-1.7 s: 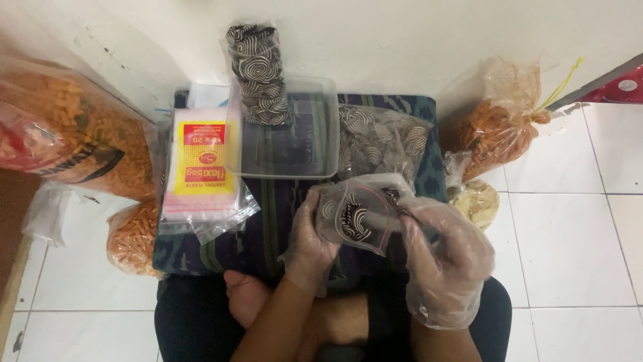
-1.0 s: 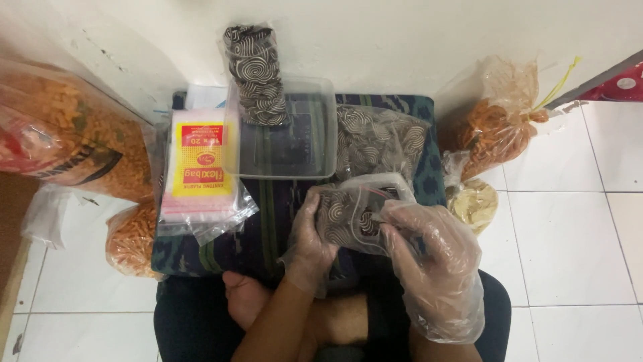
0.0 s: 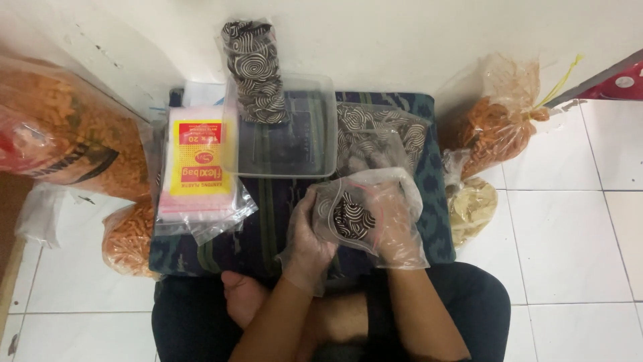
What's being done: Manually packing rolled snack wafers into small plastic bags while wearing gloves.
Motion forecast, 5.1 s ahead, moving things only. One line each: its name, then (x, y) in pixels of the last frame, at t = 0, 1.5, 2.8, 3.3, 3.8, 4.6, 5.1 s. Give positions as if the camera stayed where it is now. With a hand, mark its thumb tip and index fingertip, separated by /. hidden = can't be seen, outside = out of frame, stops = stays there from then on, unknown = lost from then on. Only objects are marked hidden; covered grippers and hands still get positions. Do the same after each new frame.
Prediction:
right hand: (364, 204)/(366, 179) (368, 201)/(371, 193) (352, 203)/(352, 183) (375, 208)/(380, 195) (354, 193)/(352, 174) (366, 201)/(368, 187) (363, 187)/(359, 179)

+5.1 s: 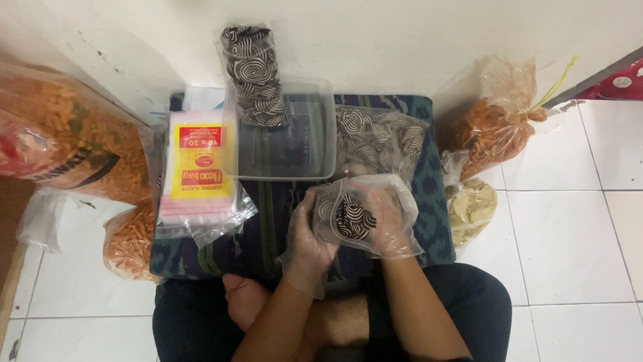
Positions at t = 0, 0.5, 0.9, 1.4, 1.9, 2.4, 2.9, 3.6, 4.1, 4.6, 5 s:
right hand: (362, 188)/(358, 180) (361, 193)/(365, 184) (346, 183)/(342, 166) (353, 193)/(347, 174) (350, 190)/(344, 177) (341, 192)/(341, 179) (342, 194)/(339, 180) (345, 195)/(340, 182) (354, 193)/(359, 181) (370, 199)/(373, 183) (359, 189)/(352, 172)

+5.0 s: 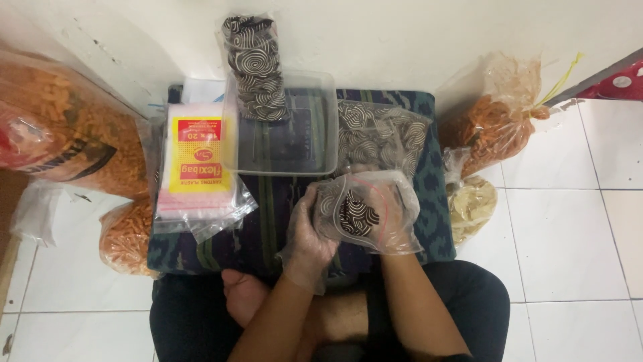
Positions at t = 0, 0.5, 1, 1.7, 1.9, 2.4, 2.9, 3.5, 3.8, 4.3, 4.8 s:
right hand: (360, 187)/(353, 169) (350, 177)/(339, 173) (352, 184)/(343, 171) (346, 187)/(342, 175) (345, 187)/(342, 175) (371, 209)/(376, 196) (396, 210)/(401, 208) (396, 219)/(394, 217) (389, 209)/(375, 209) (365, 193)/(358, 154) (359, 191)/(354, 155)

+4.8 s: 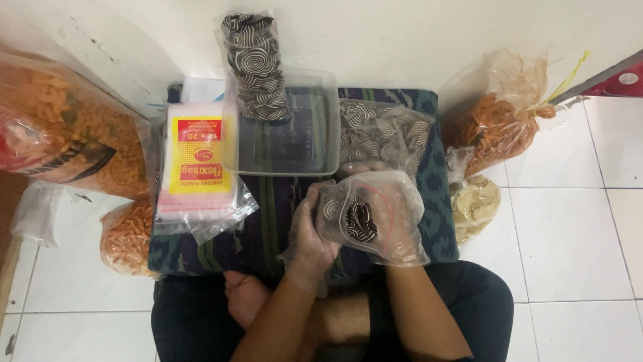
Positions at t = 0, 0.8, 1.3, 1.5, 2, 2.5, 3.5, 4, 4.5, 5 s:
black and white spiral wafer: hidden hidden hidden hidden hidden (413, 210) (362, 216) (358, 215) hidden hidden
right hand: (361, 190)/(356, 155) (346, 196)/(344, 178) (352, 185)/(349, 168) (343, 198)/(347, 177) (361, 206)/(355, 187) (433, 241)/(435, 237) (373, 229)/(378, 219) (371, 217)/(378, 207) (381, 246)/(381, 214) (420, 224)/(409, 223)

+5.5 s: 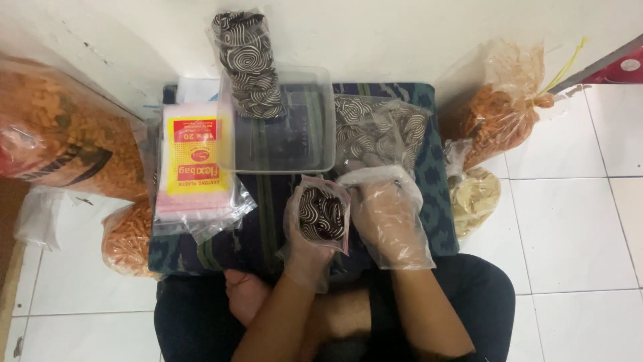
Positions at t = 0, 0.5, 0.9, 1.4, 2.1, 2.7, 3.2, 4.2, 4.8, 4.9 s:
small clear zip bag of spiral wafers: (321, 213) (326, 213) (327, 213) (331, 214) stops
right hand: (341, 184)/(356, 188) (363, 165)/(348, 159) (342, 184)/(349, 165) (339, 181)/(347, 162) (351, 173)/(353, 151) (344, 170)/(348, 160) (334, 184)/(343, 179) (345, 189)/(353, 173) (334, 187)/(341, 169) (334, 188)/(341, 169)

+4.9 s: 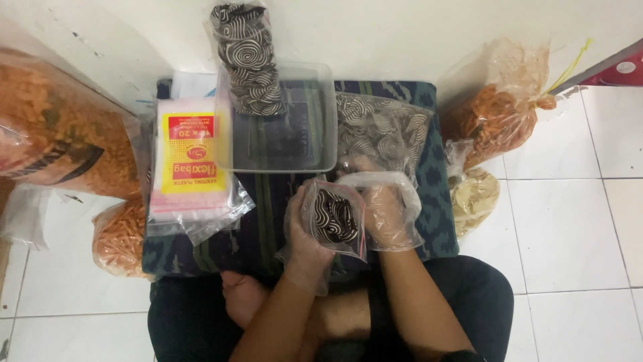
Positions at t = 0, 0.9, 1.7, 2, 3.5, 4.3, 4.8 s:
small clear zip bag of spiral wafers: (334, 216) (337, 209) (347, 216) (348, 215) (342, 215) (335, 210) (317, 214)
black and white spiral wafer: hidden hidden (374, 220) (367, 217) (351, 212) hidden hidden
left hand: (301, 181)/(319, 190) (300, 180)/(316, 182) (310, 204)/(323, 186) (315, 205)/(322, 185) (318, 196)/(330, 188) (304, 186)/(326, 185) (292, 188)/(317, 175)
right hand: (333, 187)/(340, 167) (374, 199)/(373, 186) (400, 221)/(391, 208) (390, 223)/(386, 211) (364, 212)/(364, 213) (354, 251)/(348, 238) (356, 200)/(353, 199)

